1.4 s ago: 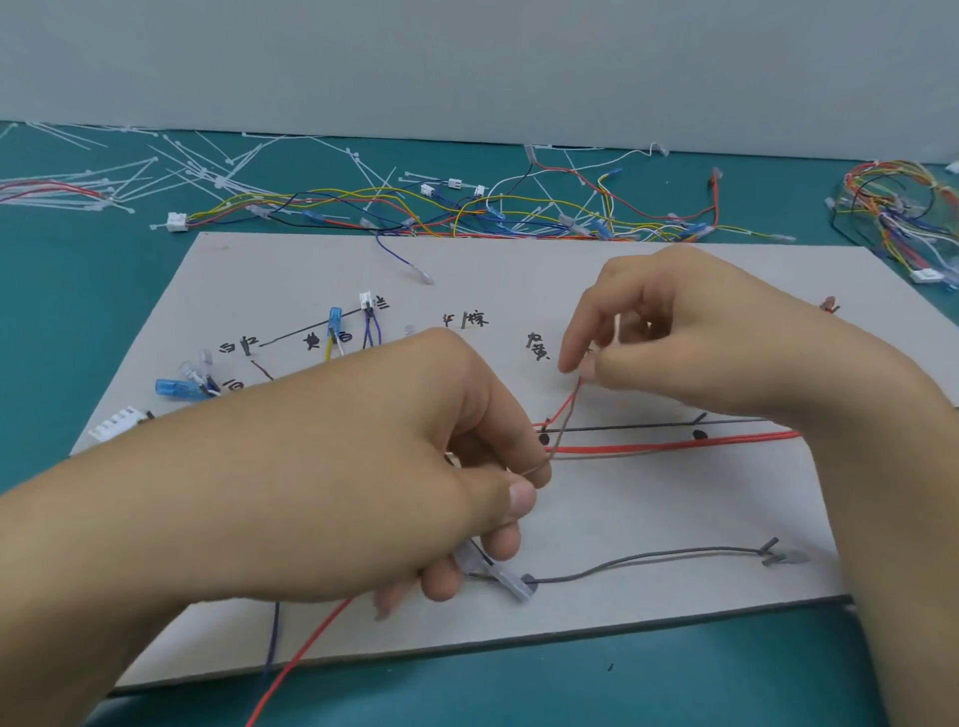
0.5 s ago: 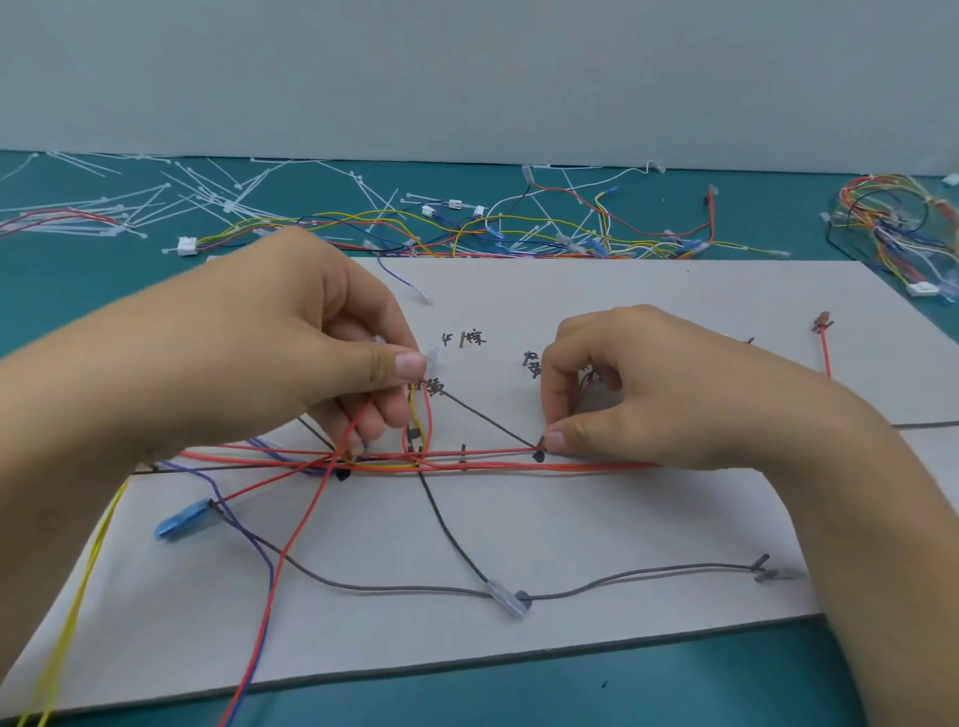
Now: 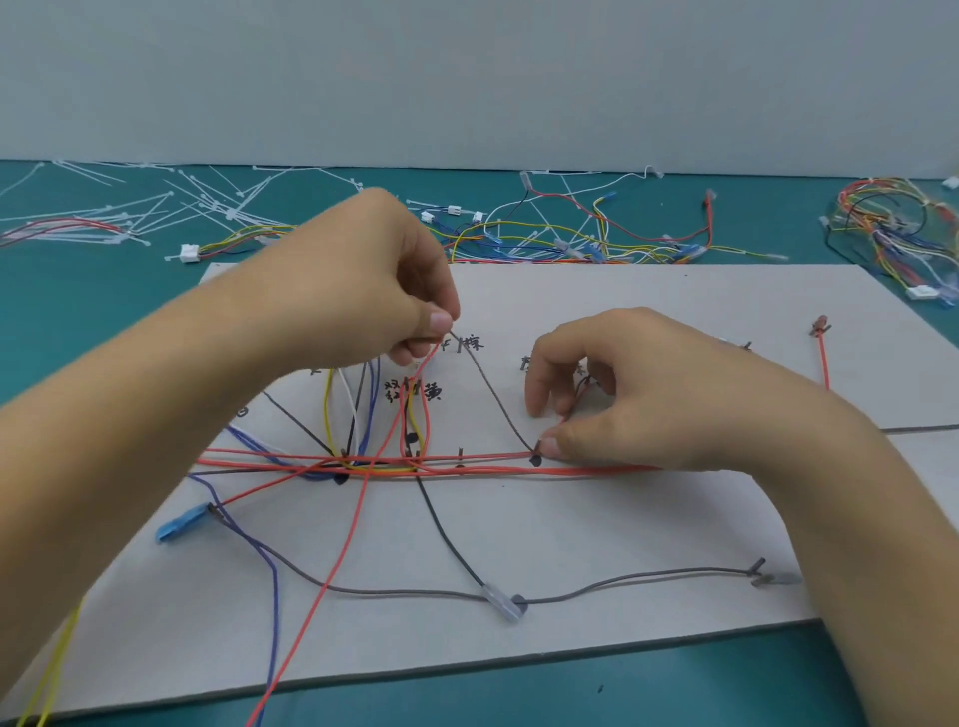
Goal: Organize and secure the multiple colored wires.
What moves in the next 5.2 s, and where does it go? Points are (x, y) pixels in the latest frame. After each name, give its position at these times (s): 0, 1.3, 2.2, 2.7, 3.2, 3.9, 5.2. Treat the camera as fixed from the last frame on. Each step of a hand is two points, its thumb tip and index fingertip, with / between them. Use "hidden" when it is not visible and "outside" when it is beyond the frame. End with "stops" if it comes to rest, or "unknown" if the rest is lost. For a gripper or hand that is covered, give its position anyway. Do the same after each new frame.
long red wire with clear terminal: (327, 585) (235, 611) (528, 636) (635, 571) (623, 532) (621, 485) (571, 434)
left hand: (443, 316)/(447, 322) (398, 354)/(368, 360) (541, 558)/(547, 503) (579, 537)/(627, 506) (600, 546)/(617, 488) (545, 433)/(539, 430) (480, 431)/(470, 439)
right hand: (538, 442)/(535, 407) (534, 440)/(529, 391) (532, 403)/(527, 379) (632, 526)/(582, 515) (636, 592)/(508, 450) (691, 504)/(658, 488) (645, 449)/(655, 457)

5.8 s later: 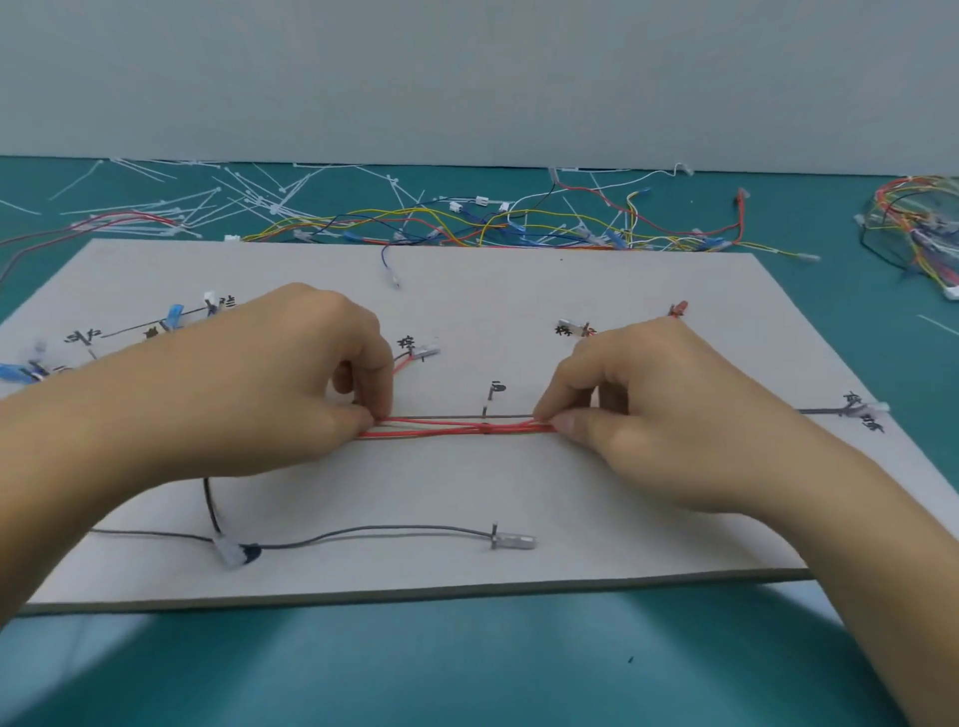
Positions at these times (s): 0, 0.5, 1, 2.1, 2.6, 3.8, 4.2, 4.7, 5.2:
long red wire with clear terminal: (457, 424) (541, 401) (558, 408) (423, 420) (421, 425) (425, 434) (424, 437) (422, 439) (418, 445)
left hand: (371, 412)/(386, 420) (495, 405)/(470, 407) (495, 401)/(526, 398) (628, 396)/(618, 408) (642, 374)/(629, 400) (634, 365)/(626, 389) (631, 342)/(642, 368) (636, 356)/(645, 384) (645, 361)/(636, 389)
right hand: (566, 411)/(545, 423) (605, 397)/(616, 412) (647, 410)/(658, 410) (657, 369)/(659, 351) (652, 365)/(667, 332) (670, 370)/(654, 366) (698, 315)/(676, 329) (691, 330)/(687, 342) (675, 348)/(682, 342)

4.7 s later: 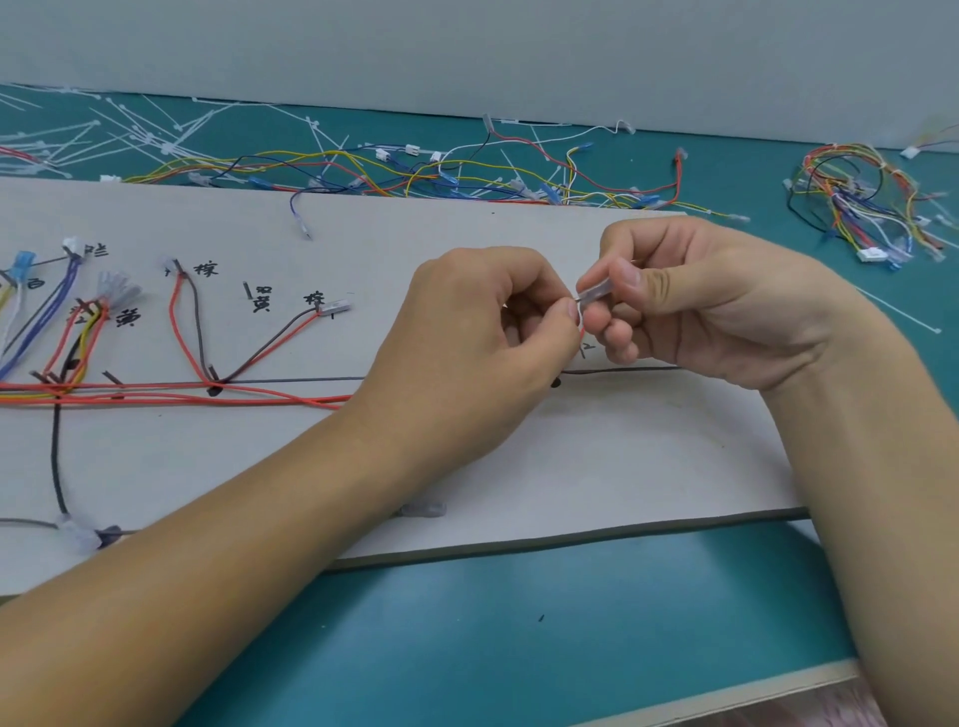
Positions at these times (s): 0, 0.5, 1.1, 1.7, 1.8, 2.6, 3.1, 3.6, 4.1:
left hand: (556, 309)/(564, 338) (564, 314)/(555, 344) (561, 319)/(545, 346) (539, 306)/(534, 333) (537, 300)/(532, 327) (543, 302)/(549, 331) (558, 352)/(572, 360) (539, 363)/(558, 361) (544, 363)/(555, 366)
right hand: (610, 280)/(607, 293) (597, 300)/(602, 293) (622, 293)/(594, 297) (591, 295)/(564, 297) (583, 290)/(559, 292) (591, 289)/(579, 299) (593, 341)/(591, 346) (577, 320)/(582, 325) (562, 307)/(580, 326)

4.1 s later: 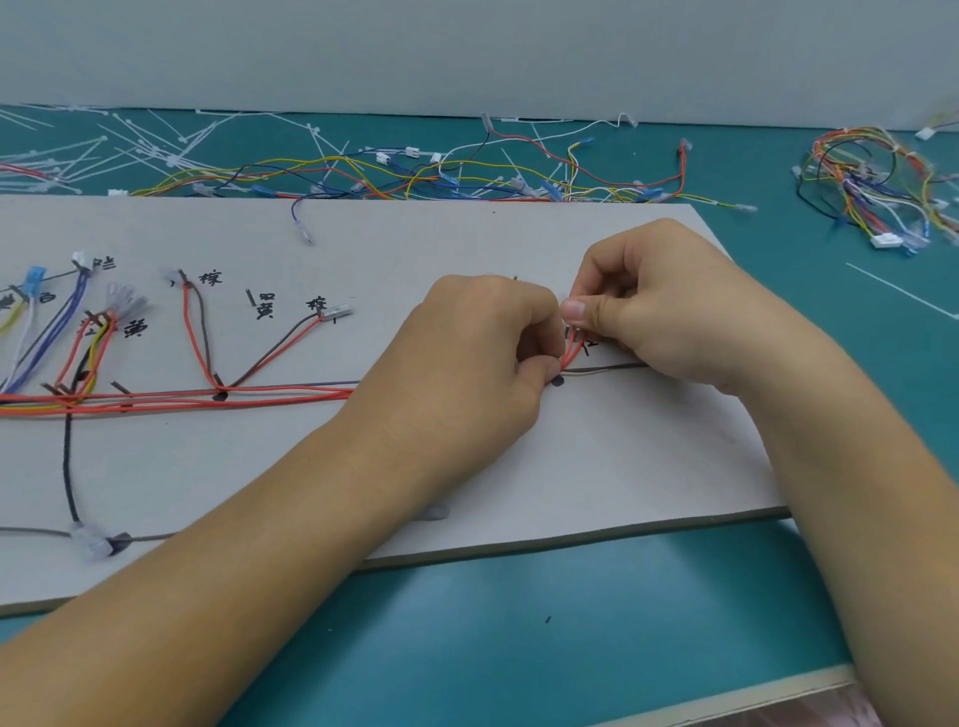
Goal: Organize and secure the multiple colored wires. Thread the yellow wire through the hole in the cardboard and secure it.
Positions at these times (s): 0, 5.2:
long red wire with clear terminal: (330, 390) (672, 357)
left hand: (545, 361)/(556, 363) (184, 349)/(228, 328)

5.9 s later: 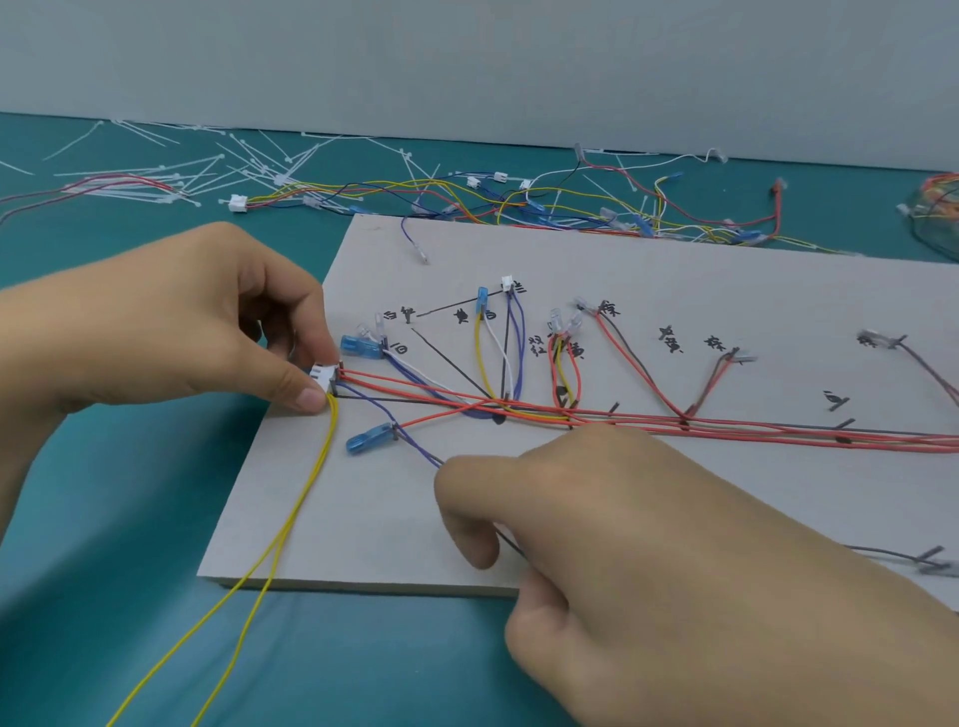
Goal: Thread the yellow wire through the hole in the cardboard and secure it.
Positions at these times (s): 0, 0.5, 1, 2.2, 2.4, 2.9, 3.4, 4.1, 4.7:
blue wire with red extension and blue terminal: (518, 457) (561, 399) (578, 413) (593, 393) (584, 356) (545, 346) (521, 341) stops
white wire with clear terminal: hidden (835, 694) (806, 698) (766, 673) (750, 643) (575, 592) (518, 513) (473, 495) (374, 382)
left hand: (313, 399)/(320, 357) (307, 399)/(315, 355) (321, 359)/(337, 328) (511, 401)/(504, 396) (506, 397)/(505, 397) (507, 397)/(503, 402) (519, 411)/(444, 330) (429, 385)/(454, 286) (341, 215)/(383, 240)

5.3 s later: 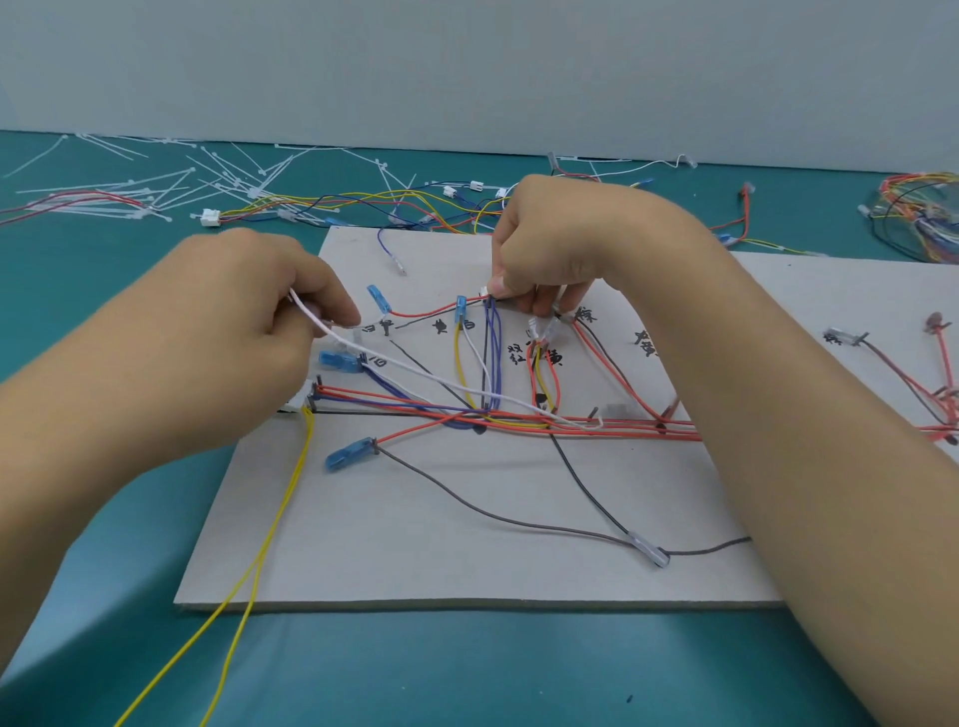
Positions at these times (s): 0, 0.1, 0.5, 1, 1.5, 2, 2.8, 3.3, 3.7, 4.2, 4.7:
white wire with clear terminal: (397, 364) (401, 394) (406, 383) (419, 409) (428, 392) (451, 385) (493, 424) (492, 483) (539, 512) (553, 451) (578, 468)
left hand: (284, 309)/(360, 326) (290, 315)/(380, 327) (289, 298)/(386, 277) (314, 321)/(388, 315) (318, 328)/(376, 339) (354, 336)/(395, 345) (393, 363)/(412, 371) (453, 413)/(479, 411) (487, 413)/(489, 426) (500, 413)/(486, 416) (500, 411)/(493, 417)
right hand: (500, 281)/(510, 292) (499, 280)/(511, 292) (499, 281)/(510, 293) (499, 280)/(510, 293) (501, 281)/(508, 291) (501, 279)/(509, 291) (433, 313)/(445, 307) (431, 314)/(445, 305) (439, 308)/(449, 300) (571, 540)/(554, 456) (615, 495)/(596, 443)

